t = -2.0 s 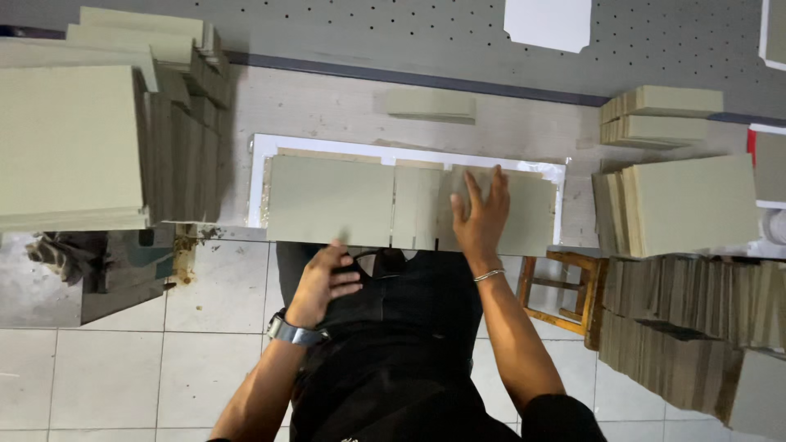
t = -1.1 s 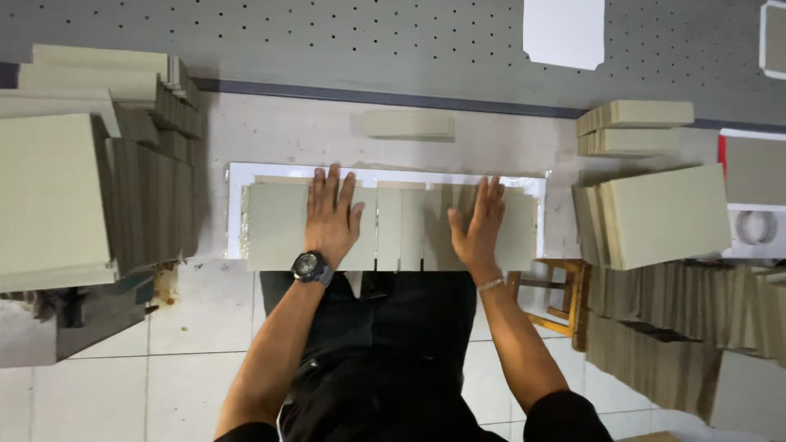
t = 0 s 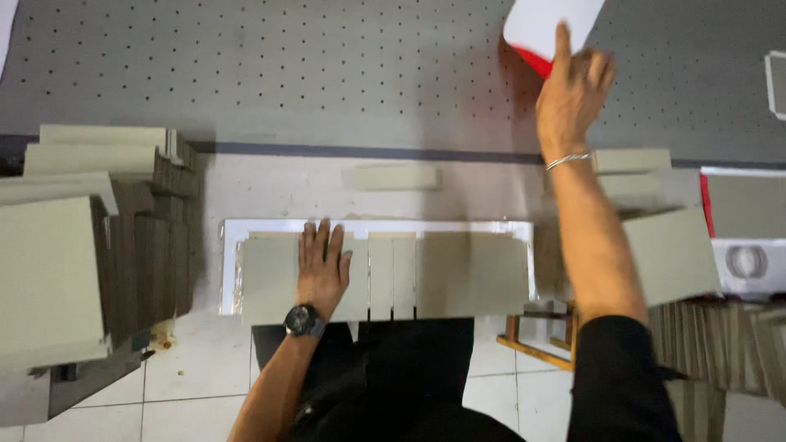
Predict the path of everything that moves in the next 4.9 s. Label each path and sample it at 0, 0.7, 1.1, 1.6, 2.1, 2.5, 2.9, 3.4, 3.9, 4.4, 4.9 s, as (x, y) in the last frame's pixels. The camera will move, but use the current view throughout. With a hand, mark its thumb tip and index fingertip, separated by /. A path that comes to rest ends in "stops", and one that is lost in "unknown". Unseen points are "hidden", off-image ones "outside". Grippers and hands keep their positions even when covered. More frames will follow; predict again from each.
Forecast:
red printed cover sheet with white back: (549, 27) (493, 212) (472, 280) (380, 304) (382, 295) (394, 290) (401, 287) (392, 287) (385, 298) (385, 295) (381, 293)
left hand: (346, 252)/(339, 227) (381, 189)/(341, 185) (309, 245)/(278, 232) (248, 272)/(248, 249) (248, 269)/(250, 246) (249, 271)/(248, 249) (253, 267)/(250, 246) (259, 261)/(248, 248) (275, 261)/(250, 246) (275, 260)/(252, 247) (276, 261)/(259, 247)

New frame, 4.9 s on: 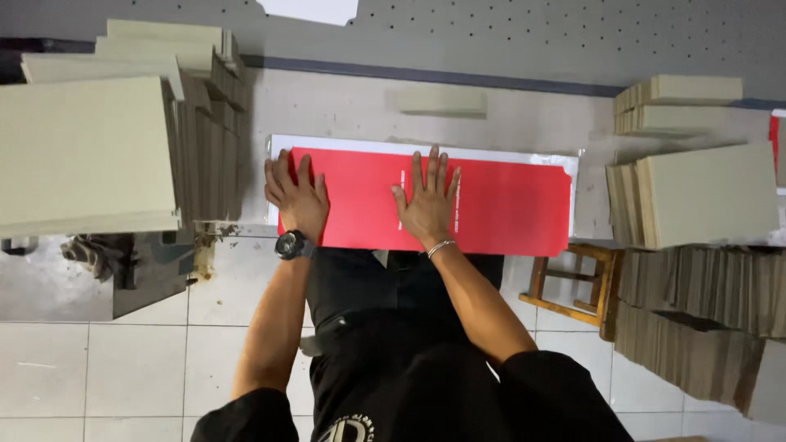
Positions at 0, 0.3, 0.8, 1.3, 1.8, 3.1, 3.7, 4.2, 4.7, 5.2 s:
red printed cover sheet with white back: (427, 201) (427, 204) (434, 196) outside (750, 45) stops
large grey board panel: hidden hidden hidden outside (730, 39) stops
narrow grey board strip: hidden hidden hidden hidden hidden (429, 201) (415, 223) (417, 206) stops
narrow grey board strip: hidden hidden hidden hidden hidden (427, 231) (436, 220) (440, 219) stops
left hand: (321, 178)/(306, 163) (346, 237)/(322, 195) (285, 219)/(291, 198) outside (438, 87)/(427, 56) (436, 223)/(421, 225) (429, 219)/(416, 218) (429, 243)/(422, 197) (425, 236)/(424, 200) (428, 234)/(423, 187)
right hand: (393, 193)/(416, 159) (472, 254)/(504, 207) (583, 229)/(584, 217) outside (705, 69)/(722, 55) (441, 253)/(432, 249) (441, 246)/(435, 249) (444, 240)/(440, 249) (446, 239)/(439, 251) (446, 232)/(437, 247)

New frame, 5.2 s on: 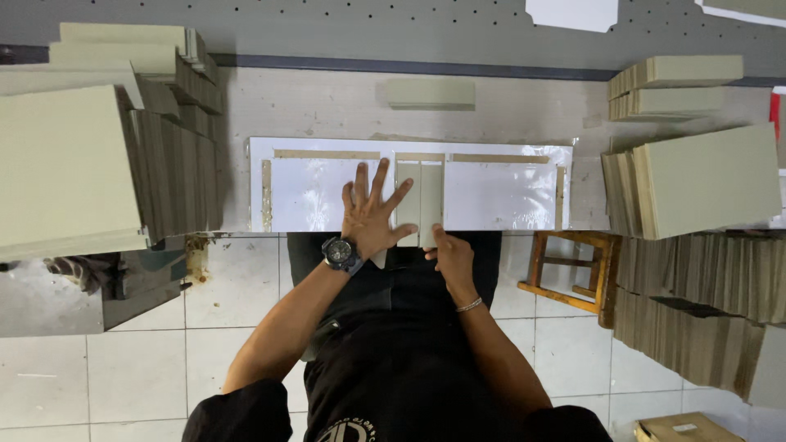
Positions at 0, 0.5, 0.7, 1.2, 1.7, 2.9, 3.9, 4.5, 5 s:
large grey board panel: hidden hidden hidden hidden hidden (734, 181) (330, 203) stops
large grey board panel: (712, 179) (712, 179) (712, 179) (712, 179) (712, 179) (681, 344) (505, 202) stops
left hand: (417, 229)/(410, 180) (416, 226)/(415, 172) (416, 227)/(410, 163) (412, 228)/(412, 162) (439, 213)/(460, 142) (682, 228)/(694, 189) (309, 238)/(345, 228) (321, 248)/(351, 234) (324, 240)/(352, 227)
right hand: (436, 226)/(427, 240) (447, 226)/(457, 221) (425, 194)/(431, 166) (422, 193)/(428, 164) (653, 228)/(701, 201) (637, 357)/(636, 359) (497, 229)/(503, 238) (466, 247)/(468, 246) (375, 206)/(383, 176)

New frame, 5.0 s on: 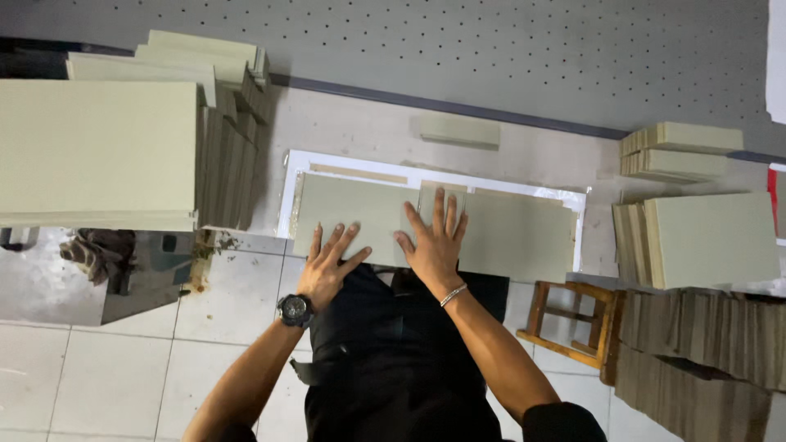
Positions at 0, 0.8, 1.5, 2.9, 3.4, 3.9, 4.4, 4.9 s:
left hand: (342, 255)/(371, 245) (399, 210)/(409, 186) (433, 228)/(431, 190) (396, 219)/(385, 179) (395, 213)/(383, 174) (395, 213)/(384, 175) (392, 209)/(380, 174) (380, 199)/(372, 171)
right hand: (395, 228)/(406, 201) (481, 219)/(495, 195) (474, 217)/(483, 193) (472, 229)/(498, 203) (474, 227)/(500, 201) (475, 226)/(497, 201) (476, 222)/(505, 186) (338, 103)/(351, 56)

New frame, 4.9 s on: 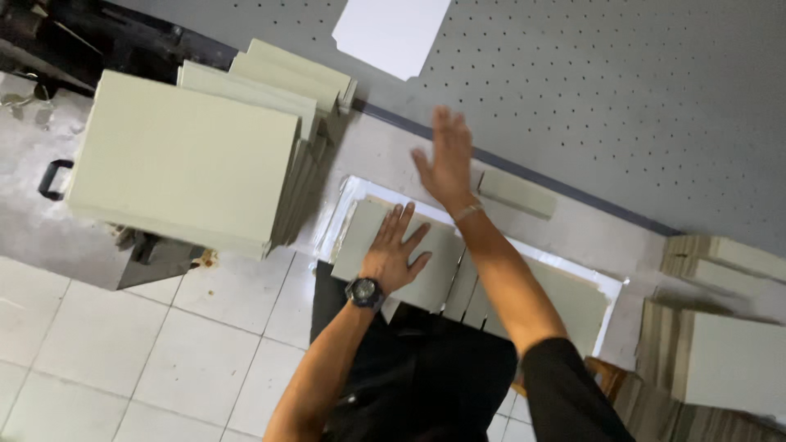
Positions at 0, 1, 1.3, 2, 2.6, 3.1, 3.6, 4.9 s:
red printed cover sheet with white back: (391, 32) hidden hidden (515, 319) (473, 300) (474, 292) (484, 294) (488, 295)
left hand: (428, 252)/(427, 224) (423, 247)/(427, 228) (456, 176)/(409, 162) (359, 236)/(368, 220) (342, 229)/(356, 208) (340, 227)/(355, 205) (338, 229)/(349, 207) (382, 232)/(361, 207)

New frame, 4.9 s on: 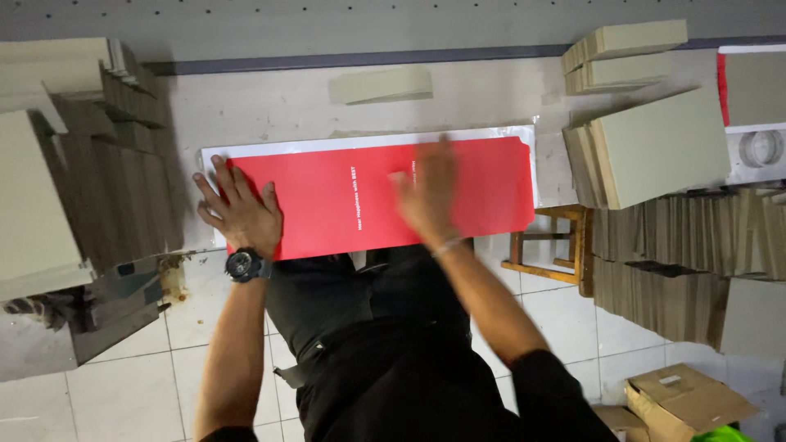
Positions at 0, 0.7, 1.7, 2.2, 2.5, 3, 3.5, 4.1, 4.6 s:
narrow grey board strip: hidden hidden hidden hidden (380, 122) outside outside hidden hidden
narrow grey board strip: hidden hidden hidden hidden (406, 120) outside outside hidden hidden
large grey board panel: hidden hidden hidden hidden (277, 131) outside outside hidden hidden
large grey board panel: hidden hidden hidden hidden (494, 115) outside outside hidden hidden
red printed cover sheet with white back: (383, 196) (377, 203) (372, 209) (378, 200) (384, 104) outside outside hidden hidden
narrow grey board strip: hidden hidden hidden hidden hidden hidden (402, 72) (420, 192) (404, 206)
narrow grey board strip: hidden hidden hidden hidden hidden hidden hidden (384, 84) (379, 201)
left hand: (272, 184)/(235, 169) (267, 184)/(233, 171) (274, 191)/(228, 169) (253, 255)/(252, 221) (195, 128)/(190, 128) (285, 51)/(284, 20) (358, 89)/(353, 61) (383, 118)/(355, 98) (394, 214)/(362, 211)
right hand: (393, 171)/(419, 142) (472, 176)/(498, 145) (382, 191)/(396, 149) (501, 220)/(499, 199) (572, 112)/(574, 94) (454, 62)/(461, 32) (434, 86)/(438, 58) (428, 210)/(426, 212) (407, 224)/(411, 231)

